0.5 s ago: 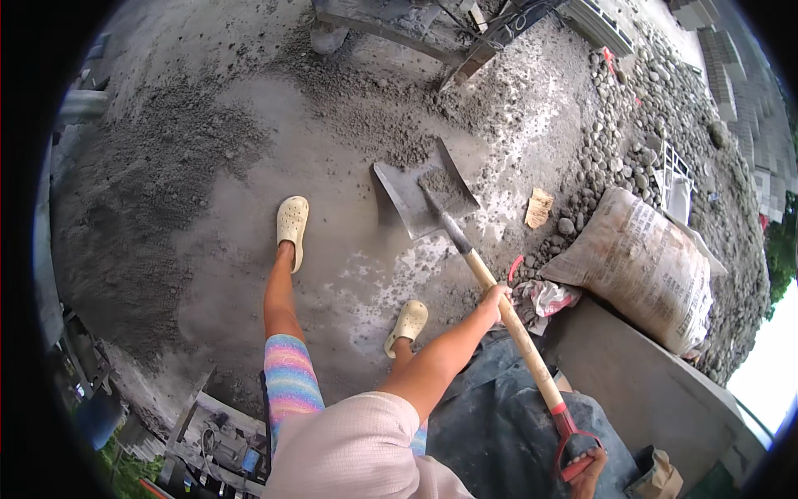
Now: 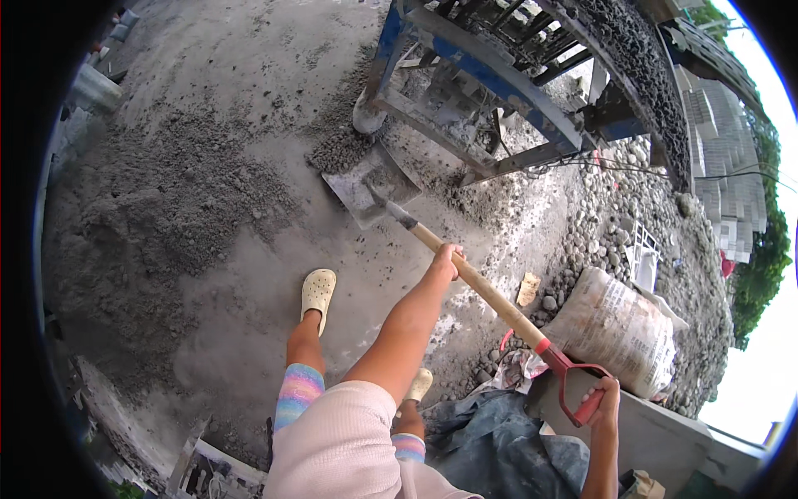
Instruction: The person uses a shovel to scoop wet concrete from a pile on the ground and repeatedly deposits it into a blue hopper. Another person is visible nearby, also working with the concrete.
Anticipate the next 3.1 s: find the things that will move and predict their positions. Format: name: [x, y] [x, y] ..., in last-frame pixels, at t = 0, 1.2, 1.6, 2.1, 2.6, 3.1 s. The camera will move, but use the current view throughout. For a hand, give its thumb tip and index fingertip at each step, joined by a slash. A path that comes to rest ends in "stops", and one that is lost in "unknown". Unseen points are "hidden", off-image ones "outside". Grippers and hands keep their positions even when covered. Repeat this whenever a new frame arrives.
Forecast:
metal shovel with wooden shaft and red handle: [464, 269] [432, 259] [412, 301] [409, 263] [396, 293] [296, 144]
left hand: [458, 246]/[453, 248] [435, 240]/[433, 242] [427, 297]/[424, 299] [418, 253]/[416, 256] [408, 285]/[405, 287] [292, 120]/[290, 128]
right hand: [600, 382]/[598, 384] [601, 380]/[598, 380] [553, 455]/[549, 448] [552, 419]/[546, 420] [523, 464]/[517, 465] [511, 270]/[520, 260]

